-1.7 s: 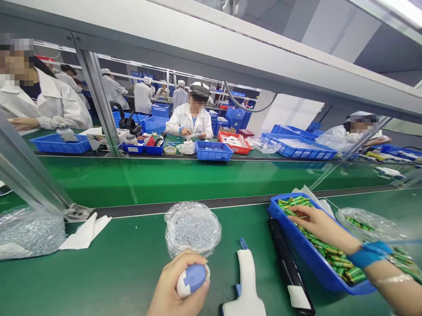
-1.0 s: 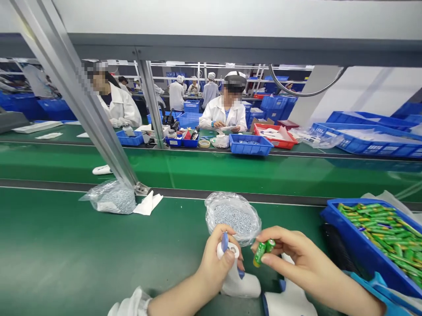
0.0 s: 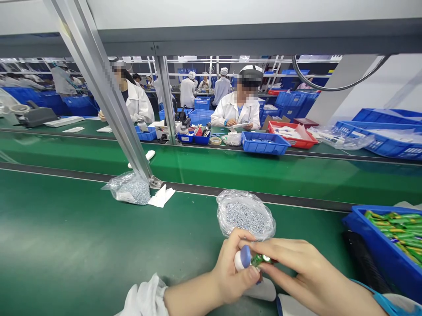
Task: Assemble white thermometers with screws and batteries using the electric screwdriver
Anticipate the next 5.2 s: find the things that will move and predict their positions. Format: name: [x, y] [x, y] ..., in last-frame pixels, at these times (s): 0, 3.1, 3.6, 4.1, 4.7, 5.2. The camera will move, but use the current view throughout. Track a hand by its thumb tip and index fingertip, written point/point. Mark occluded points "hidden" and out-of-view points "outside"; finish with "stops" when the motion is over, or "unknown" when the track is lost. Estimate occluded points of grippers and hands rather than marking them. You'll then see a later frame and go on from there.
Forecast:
white and blue thermometer: [251, 274] [370, 169] stops
white and blue thermometer: [293, 307] [278, 269] [279, 264] [281, 254] [284, 289] [279, 296]
pair of green batteries: hidden hidden hidden [344, 222] [317, 299] [304, 306]
left hand: [257, 270]/[256, 243] [308, 296]/[308, 254] unknown

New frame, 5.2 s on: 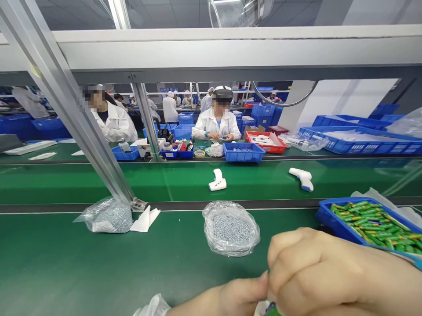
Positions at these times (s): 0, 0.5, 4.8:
white and blue thermometer: [264, 308] [256, 289] [318, 175]
pair of green batteries: [272, 310] [260, 275] hidden
left hand: [279, 274]/[295, 292] [235, 229]/[270, 259] [265, 265]/[269, 269]
right hand: outside [288, 233]/[263, 218] outside/[369, 201]

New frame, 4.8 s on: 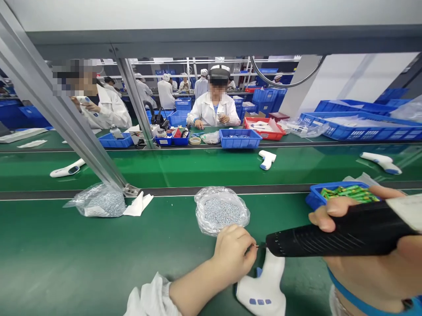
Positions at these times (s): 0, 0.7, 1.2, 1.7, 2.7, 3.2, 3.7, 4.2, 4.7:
white and blue thermometer: [266, 284] [266, 284] [275, 274] [277, 278] [278, 279] [278, 278] [269, 284] [266, 250] [250, 251]
black electric screwdriver: [349, 232] [326, 236] [326, 216] [303, 210] [287, 200] [323, 232] [357, 264] [314, 236] [314, 236]
left hand: [252, 244]/[255, 248] [252, 247]/[254, 248] outside/[284, 286] outside/[284, 287] outside/[286, 290] outside/[285, 291] [283, 291]/[269, 255] [266, 261]/[275, 240] [267, 256]/[259, 250]
right hand: outside/[358, 183] [408, 253]/[353, 201] [347, 221]/[335, 192] [304, 210]/[303, 189] [297, 208]/[295, 189] unknown

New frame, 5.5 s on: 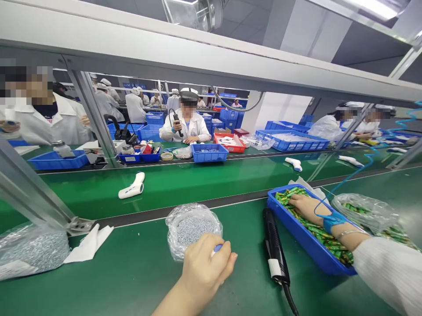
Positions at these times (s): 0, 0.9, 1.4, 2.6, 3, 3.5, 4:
white and blue thermometer: [215, 255] [214, 276] [226, 273] [234, 270] [227, 274] [259, 176] [259, 176]
white and blue thermometer: [133, 187] [133, 187] [133, 187] [133, 187] [133, 187] [133, 187] [190, 178]
pair of green batteries: hidden [275, 199] [225, 231] hidden hidden hidden hidden
left hand: [227, 249]/[231, 247] [208, 231]/[219, 233] [211, 232]/[211, 223] [244, 271]/[223, 224] [241, 268]/[213, 222] [199, 235]/[202, 230] [199, 240]/[203, 243]
right hand: [288, 207]/[289, 205] [272, 201]/[271, 194] [221, 234]/[217, 230] [238, 253]/[216, 242] [225, 255]/[214, 233] [232, 195]/[234, 199] [206, 186]/[206, 181]

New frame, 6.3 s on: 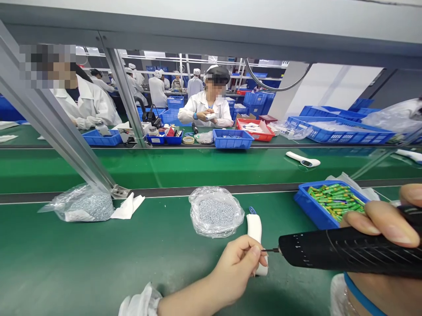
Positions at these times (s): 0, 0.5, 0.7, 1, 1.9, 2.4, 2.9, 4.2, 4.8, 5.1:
white and blue thermometer: [256, 237] [256, 237] [256, 237] [256, 244] [256, 243] [257, 244] [255, 247] [270, 250] [240, 215] [244, 237]
black electric screwdriver: hidden hidden hidden [327, 195] [257, 178] [261, 177] [296, 235] [313, 237] stops
left hand: [263, 243]/[262, 258] [261, 239]/[259, 254] [256, 235]/[261, 242] [263, 266]/[256, 239] [264, 281]/[265, 254] [262, 281]/[265, 254] [263, 284]/[261, 263] [267, 273]/[272, 236] [252, 215]/[247, 203] [254, 210]/[247, 218]

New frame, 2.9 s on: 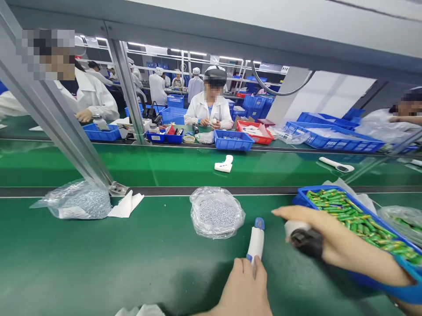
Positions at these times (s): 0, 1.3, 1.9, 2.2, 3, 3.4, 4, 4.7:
white and blue thermometer: [255, 248] [272, 252] [250, 216] [255, 239] [260, 255] [260, 254] [259, 256] [261, 260]
black electric screwdriver: [303, 237] [321, 240] stops
pair of green batteries: hidden hidden hidden [302, 185] [261, 222] [262, 223] [253, 229] hidden
left hand: [263, 285]/[260, 264] [268, 274]/[273, 238] [260, 216]/[254, 204] [265, 211]/[254, 219] [252, 216]/[257, 228] [246, 211]/[253, 227] [241, 212]/[251, 226] [244, 223]/[254, 229]
right hand: [292, 236]/[278, 219] [314, 191]/[315, 195] [309, 189]/[310, 194] [306, 181]/[304, 179] [262, 217]/[258, 215] [261, 223]/[254, 219] [268, 223]/[256, 203] [258, 235]/[239, 230]

